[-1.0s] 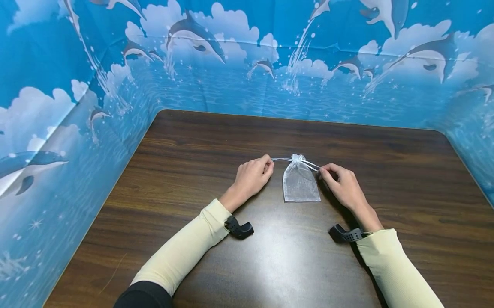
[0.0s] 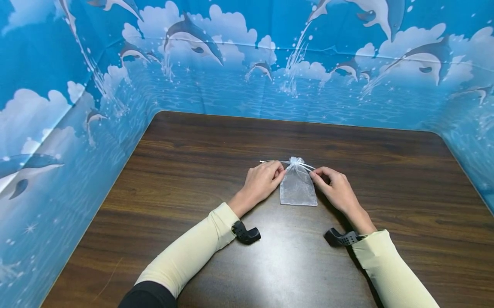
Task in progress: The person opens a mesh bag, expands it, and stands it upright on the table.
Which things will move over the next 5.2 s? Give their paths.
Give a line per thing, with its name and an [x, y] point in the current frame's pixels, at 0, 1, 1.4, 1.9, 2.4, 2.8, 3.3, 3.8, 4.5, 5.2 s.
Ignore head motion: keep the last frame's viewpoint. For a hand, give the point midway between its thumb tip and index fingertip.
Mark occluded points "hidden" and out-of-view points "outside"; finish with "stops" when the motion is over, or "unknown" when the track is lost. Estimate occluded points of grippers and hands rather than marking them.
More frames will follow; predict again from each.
white mesh drawstring bag: [298, 185] [299, 186] [298, 184] [299, 187] [298, 191] [300, 193] stops

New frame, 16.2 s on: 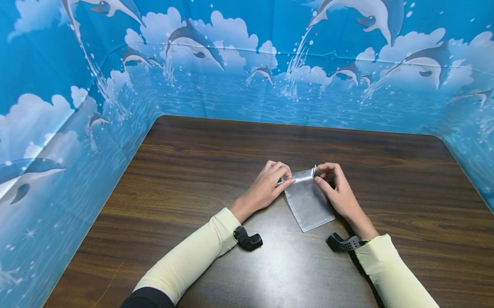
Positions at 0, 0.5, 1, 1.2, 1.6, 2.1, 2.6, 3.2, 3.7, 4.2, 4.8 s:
white mesh drawstring bag: [309, 199] [299, 212] [304, 210] [300, 210] [298, 209] [299, 207] [295, 191] [293, 181] [291, 176] [294, 172] [293, 169]
left hand: [287, 181] [288, 184] [287, 182] [285, 178] [284, 177] [283, 178] [278, 166] [277, 170] [274, 165] [278, 168] [278, 168]
right hand: [311, 175] [306, 188] [306, 185] [306, 185] [305, 184] [307, 182] [310, 178] [309, 161] [300, 168] stops

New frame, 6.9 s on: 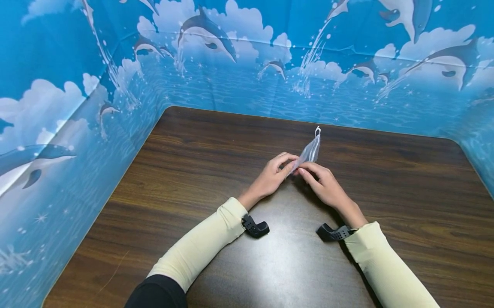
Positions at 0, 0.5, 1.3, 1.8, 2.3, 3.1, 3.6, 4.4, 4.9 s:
white mesh drawstring bag: [308, 156] [311, 158] [304, 156] [305, 155] [303, 155] [306, 156] [308, 153] [299, 154] [297, 157]
right hand: [294, 172] [299, 170] [296, 171] [298, 171] [303, 169] [308, 159] [315, 156] [304, 164] [303, 167]

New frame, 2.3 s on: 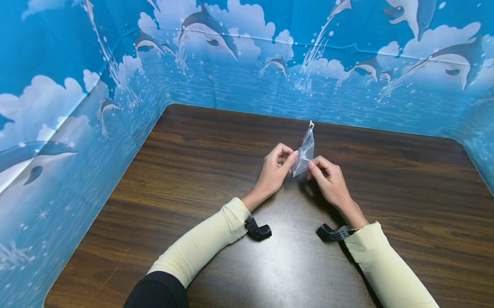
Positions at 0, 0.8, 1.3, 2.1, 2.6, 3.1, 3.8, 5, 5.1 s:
left hand: [291, 155] [299, 162] [297, 167] [289, 165] [291, 164] [287, 163] [288, 165] [292, 159] [291, 160]
right hand: [304, 168] [310, 158] [316, 155] [305, 163] [304, 166] [304, 170] [303, 167] [306, 160] [306, 163]

